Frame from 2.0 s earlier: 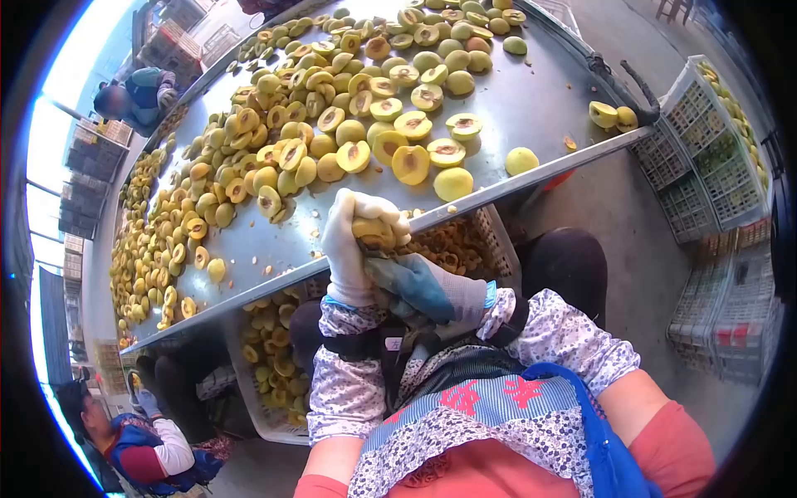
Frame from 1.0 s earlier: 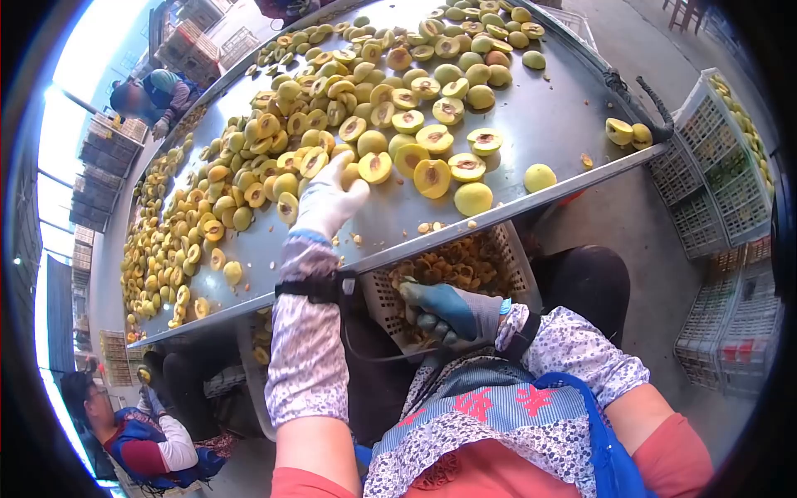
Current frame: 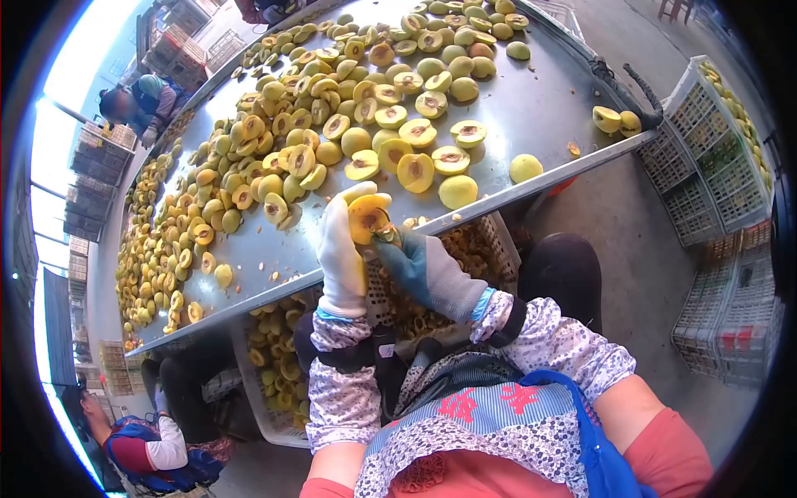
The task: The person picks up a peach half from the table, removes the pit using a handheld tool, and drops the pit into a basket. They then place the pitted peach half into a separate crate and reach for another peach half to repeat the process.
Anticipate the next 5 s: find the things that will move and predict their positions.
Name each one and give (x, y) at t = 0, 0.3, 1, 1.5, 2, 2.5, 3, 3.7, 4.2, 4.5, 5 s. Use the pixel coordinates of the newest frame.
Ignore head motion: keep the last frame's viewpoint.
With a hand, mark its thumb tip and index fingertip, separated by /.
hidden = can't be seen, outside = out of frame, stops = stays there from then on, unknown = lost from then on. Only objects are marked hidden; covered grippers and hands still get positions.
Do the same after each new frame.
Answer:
metal pitting tool: (385, 233) (383, 238) (375, 249) (418, 280) (382, 270) (380, 234) (377, 242) (372, 259) (368, 270) (403, 280) (399, 240)
yellow peach half: (367, 218) (371, 217) (372, 232) (274, 290) hidden hidden hidden hidden hidden hidden hidden
yellow peach half: (275, 208) (275, 208) (275, 208) (275, 208) (275, 201) (363, 221) (363, 232) (371, 240) (359, 248) (256, 297) hidden
left hand: (337, 203)/(364, 187) (337, 210)/(367, 193) (342, 202)/(375, 213) (246, 261)/(268, 260) (287, 200)/(261, 191) (343, 223)/(337, 202) (323, 208)/(350, 199) (338, 204)/(370, 215) (315, 209)/(344, 230) (225, 279)/(241, 272) (364, 155)/(342, 139)
right hand: (375, 244)/(377, 248) (372, 247)/(374, 270) (372, 248)/(383, 292) (421, 293)/(437, 287) (381, 283)/(397, 273) (375, 250)/(385, 246) (370, 253)/(376, 250) (366, 270)/(372, 305) (362, 285)/(377, 311) (406, 300)/(413, 289) (394, 260)/(398, 255)

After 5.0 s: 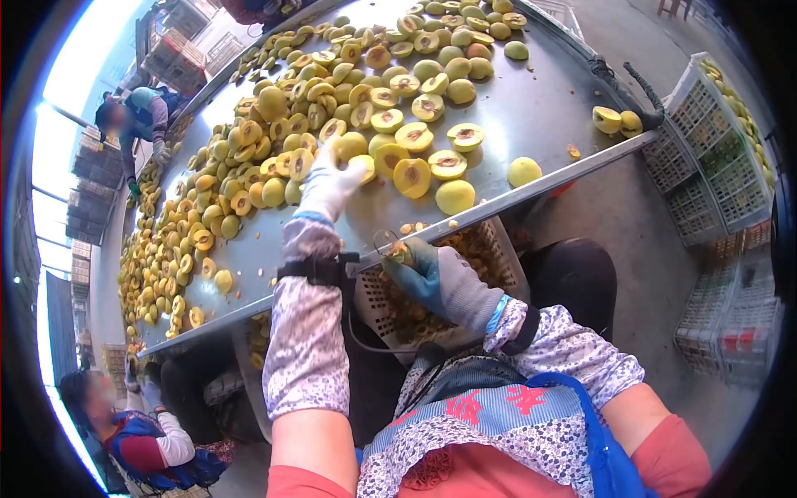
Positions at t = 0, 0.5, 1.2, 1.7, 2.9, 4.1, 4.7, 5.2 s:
metal pitting tool: (395, 248) (391, 230) (387, 238) (390, 246) (373, 267) (408, 260) (400, 227) (390, 242)
yellow peach half: (361, 168) (376, 216) (372, 225) (376, 234) (365, 249) hidden hidden hidden
yellow peach half: (391, 159) (391, 159) (391, 159) (391, 159) (391, 159) (391, 159) (381, 216) (366, 236)
left hand: (360, 161)/(338, 144) (369, 207)/(367, 191) (320, 204)/(371, 194) (346, 193)/(390, 204) (335, 212)/(378, 229) (328, 187)/(307, 170) (368, 194)/(376, 188) (339, 206)/(367, 199)
right hand: (389, 268)/(394, 262) (382, 243)/(387, 242) (379, 247)/(387, 248) (378, 258)/(382, 270) (377, 275)/(390, 317) (410, 277)/(419, 267) (394, 240)/(404, 240) (381, 253)/(386, 256)

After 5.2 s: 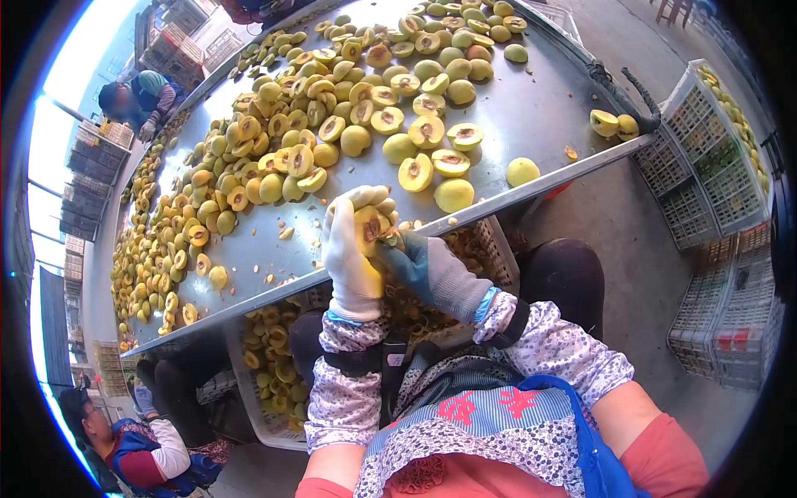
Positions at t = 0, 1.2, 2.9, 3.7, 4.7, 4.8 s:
metal pitting tool: (390, 238) (375, 262) (405, 226) (398, 244) (383, 264) (383, 270)
yellow peach half: (416, 172) (416, 172) (391, 215) (389, 228) (389, 245) (390, 247)
left hand: (342, 200)/(369, 194) (355, 205)/(386, 220) (350, 195)/(378, 179) (350, 189)/(392, 200) (351, 202)/(390, 224) (363, 201)/(400, 228)
right hand: (381, 249)/(385, 252) (376, 268)/(394, 307) (393, 236)/(393, 244) (390, 251)/(392, 262) (385, 269)/(403, 311) (385, 272)/(404, 316)

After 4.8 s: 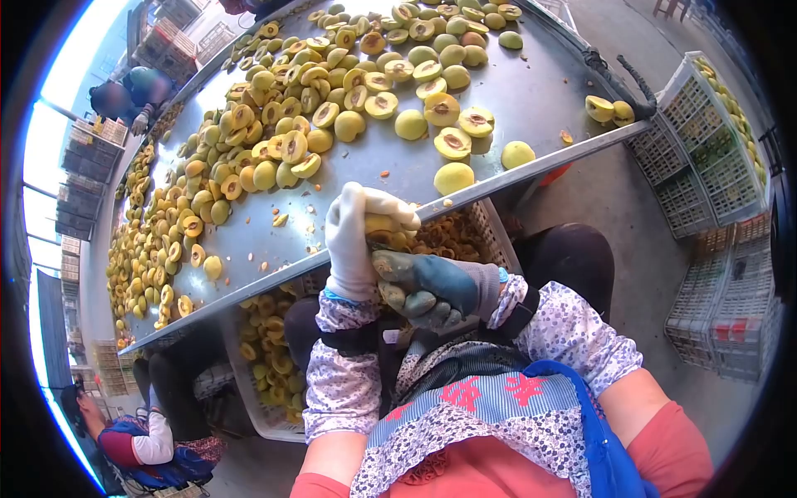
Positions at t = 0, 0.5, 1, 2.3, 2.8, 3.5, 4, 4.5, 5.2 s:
metal pitting tool: (377, 251) (373, 258) (367, 235) (367, 206) (368, 220) (354, 242) (362, 250) (365, 262) (405, 264)
yellow peach half: (385, 228) (260, 285) hidden hidden hidden hidden hidden hidden hidden
yellow peach half: (265, 174) (265, 174) (263, 170) (348, 198) (351, 200) (354, 213) (362, 221) (366, 232) hidden
left hand: (356, 182)/(394, 209) (236, 263)/(255, 259) (278, 189)/(267, 157) (312, 196)/(344, 170) (315, 202)/(344, 176) (323, 186)/(353, 184) (336, 187)/(368, 199) (320, 196)/(359, 202) (303, 193)/(280, 167)
right hand: (380, 253)/(400, 298) (379, 274)/(391, 306) (362, 255)/(363, 264) (365, 218)/(362, 260) (357, 233)/(361, 254) (357, 245)/(364, 268) (362, 249)/(378, 293) (360, 269)/(377, 298) (402, 279)/(418, 273)

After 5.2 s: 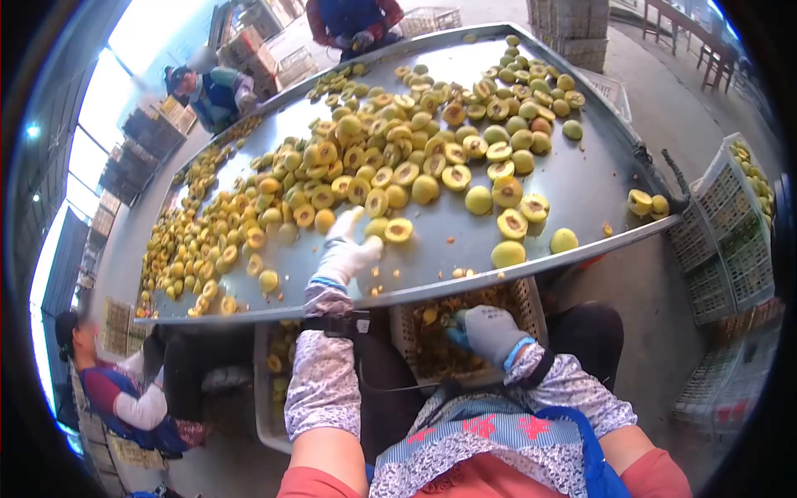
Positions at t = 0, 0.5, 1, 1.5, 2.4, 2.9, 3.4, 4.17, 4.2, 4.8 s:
metal pitting tool: (453, 320) (441, 274) (431, 277) (430, 286) (437, 298) (438, 306) (444, 309) (450, 312) (450, 310) (464, 324)
yellow peach half: (377, 229) (397, 247) (423, 261) (424, 270) (443, 282) (447, 288) (454, 292) (457, 293) (457, 292) (271, 283)
left hand: (376, 240)/(359, 211) (381, 230)/(400, 223) (397, 245)/(423, 239) (404, 242)/(432, 248) (430, 253)/(451, 270) (442, 263)/(458, 280) (449, 267)/(464, 286) (440, 260)/(463, 276) (438, 259)/(461, 274) (289, 285)/(275, 283)
right hand: (448, 332)/(462, 330) (432, 288)/(429, 287) (423, 291)/(420, 297) (420, 297)/(417, 312) (436, 300)/(453, 337) (437, 306)/(447, 342) (441, 313)/(452, 346) (445, 315)/(454, 352) (444, 315)/(453, 354) (465, 338)/(477, 333)

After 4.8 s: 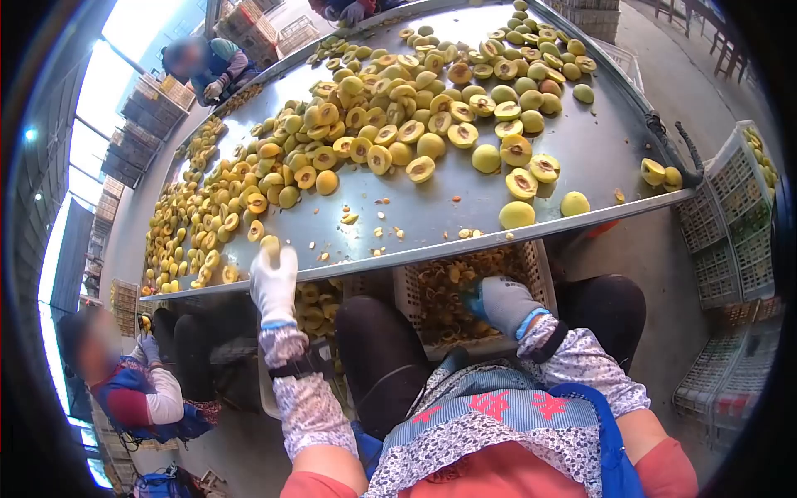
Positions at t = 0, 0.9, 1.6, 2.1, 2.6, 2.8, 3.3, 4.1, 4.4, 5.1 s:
metal pitting tool: (471, 289) (435, 235) (433, 252) (429, 259) (431, 260) (436, 270) (439, 278) (456, 274) (450, 256) (444, 235)
yellow peach half: (326, 182) (408, 221) (426, 235) (429, 238) (435, 246) (442, 250) (440, 260) hidden hidden hidden
yellow peach half: (380, 159) (380, 159) (380, 159) (380, 159) (380, 159) (380, 159) (380, 159) (380, 159) (376, 166) (430, 218)
left hand: (288, 249)/(275, 247) (388, 198)/(411, 192) (397, 205)/(426, 205) (403, 209)/(434, 220) (414, 210)/(442, 234) (422, 214)/(448, 240) (415, 223)/(446, 242) (378, 156)/(360, 127) (391, 162)/(383, 157) (397, 193)/(438, 193)
right hand: (471, 303)/(484, 298) (428, 245)/(428, 246) (425, 262)/(426, 258) (422, 262)/(417, 285) (434, 267)/(448, 305) (434, 282)/(437, 301) (441, 284)/(437, 306) (457, 286)/(465, 285) (445, 268)/(453, 267) (435, 244)/(440, 238)

